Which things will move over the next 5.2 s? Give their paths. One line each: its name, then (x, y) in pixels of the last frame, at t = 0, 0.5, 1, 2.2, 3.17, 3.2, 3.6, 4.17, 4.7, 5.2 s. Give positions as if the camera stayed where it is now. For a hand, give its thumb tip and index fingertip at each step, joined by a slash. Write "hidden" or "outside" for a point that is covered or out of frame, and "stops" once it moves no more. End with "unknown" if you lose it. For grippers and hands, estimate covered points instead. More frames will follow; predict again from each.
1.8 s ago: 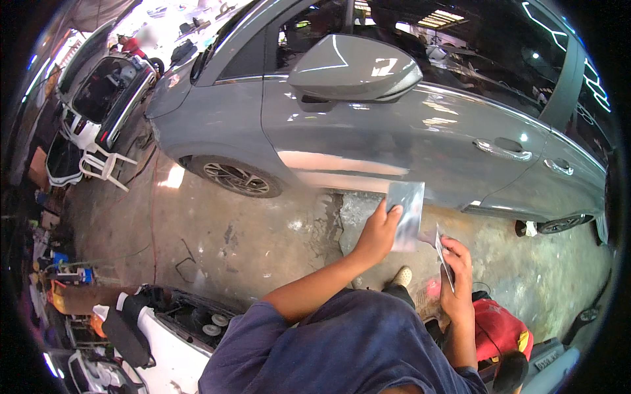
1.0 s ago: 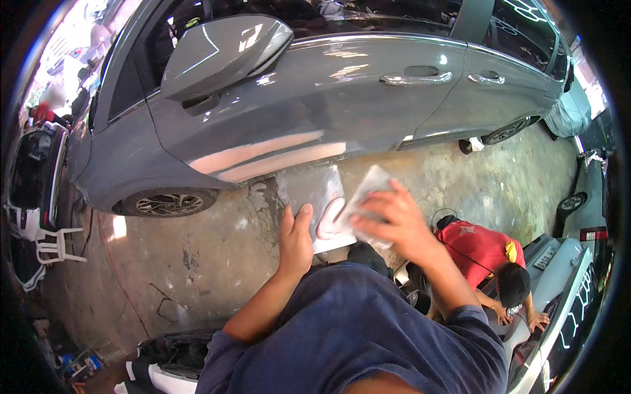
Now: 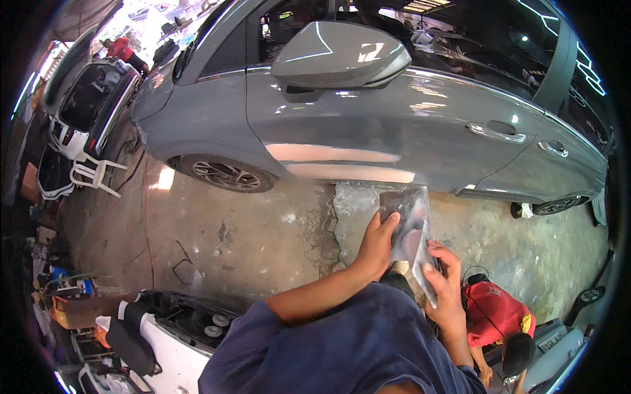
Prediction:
metal spreader with pink putty: (405, 219) (391, 221) (411, 218) (458, 281) (445, 329) (442, 329) (424, 325) (448, 321) (436, 319) (412, 325)
thin metal putty scraper: (423, 266) (434, 242) (425, 242) (478, 307) (455, 375) (452, 371) (464, 352) (455, 352) (440, 378) (437, 336)
left hand: (393, 212)/(400, 205) (385, 217)/(386, 205) (406, 220)/(407, 215) (453, 281)/(456, 271) (441, 335)/(443, 321) (438, 336)/(440, 322) (418, 330)/(418, 306) (440, 329)/(446, 309) (429, 324)/(437, 302) (406, 317)/(417, 312)
right hand: (412, 283)/(420, 265) (432, 263)/(419, 250) (427, 265)/(416, 250) (473, 326)/(466, 317) (445, 382)/(451, 381) (442, 379)/(447, 378) (451, 365)/(449, 360) (440, 368)/(438, 360) (422, 387)/(432, 389) (430, 348)/(442, 332)

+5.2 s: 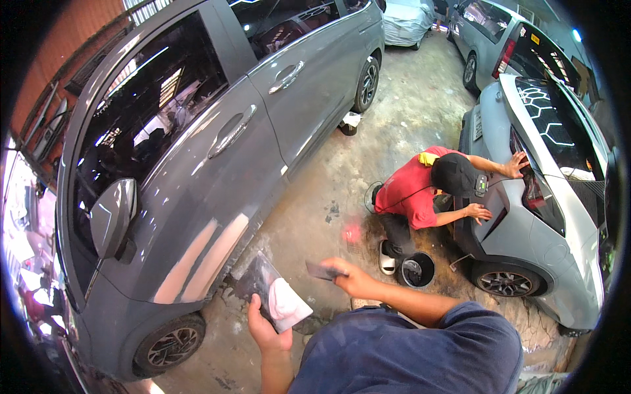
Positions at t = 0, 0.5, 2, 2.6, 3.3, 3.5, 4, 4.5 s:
metal spreader with pink putty: (273, 294) (267, 284) (262, 300) (273, 305) (291, 316) (288, 313) (292, 307) (272, 296)
thin metal putty scraper: (324, 272) (338, 282) (343, 258) (329, 258) (283, 265) (301, 270) (329, 290) (304, 297)
left hand: (254, 296)/(265, 284) (250, 285)/(263, 276) (233, 307)/(247, 293) (245, 311)/(260, 297) (270, 311)/(284, 302) (265, 309)/(280, 298) (273, 304)/(280, 295) (255, 301)/(261, 287)
right hand: (338, 281)/(320, 266) (348, 293)/(334, 272) (352, 263)/(348, 246) (335, 252)/(330, 238) (285, 256)/(276, 237) (301, 263)/(292, 244) (330, 281)/(315, 270) (323, 306)/(295, 293)

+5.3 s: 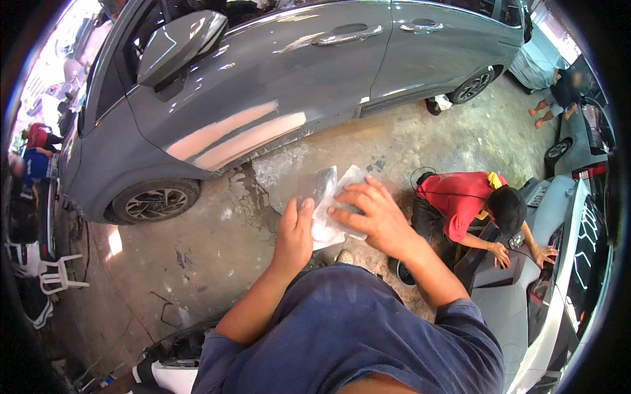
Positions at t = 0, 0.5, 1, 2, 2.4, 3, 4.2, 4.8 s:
metal spreader with pink putty: (320, 202) (319, 193) (344, 210) (359, 196) (340, 177) (388, 205) (352, 311) (352, 301)
thin metal putty scraper: (347, 204) (338, 240) (379, 241) (414, 192) (422, 194) (422, 210) (403, 256) (411, 247)
left hand: (309, 201)/(315, 195) (311, 191)/(313, 184) (332, 203)/(337, 196) (348, 181)/(357, 182) (319, 166)/(332, 165) (377, 207)/(372, 200) (341, 330)/(338, 312) (339, 322)/(340, 301)
right hand: (362, 224)/(335, 213) (353, 261)/(327, 252) (372, 265)/(371, 246) (409, 205)/(414, 182) (415, 213)/(427, 193) (424, 223)/(421, 208) (419, 252)/(407, 244) (427, 242)/(416, 233)

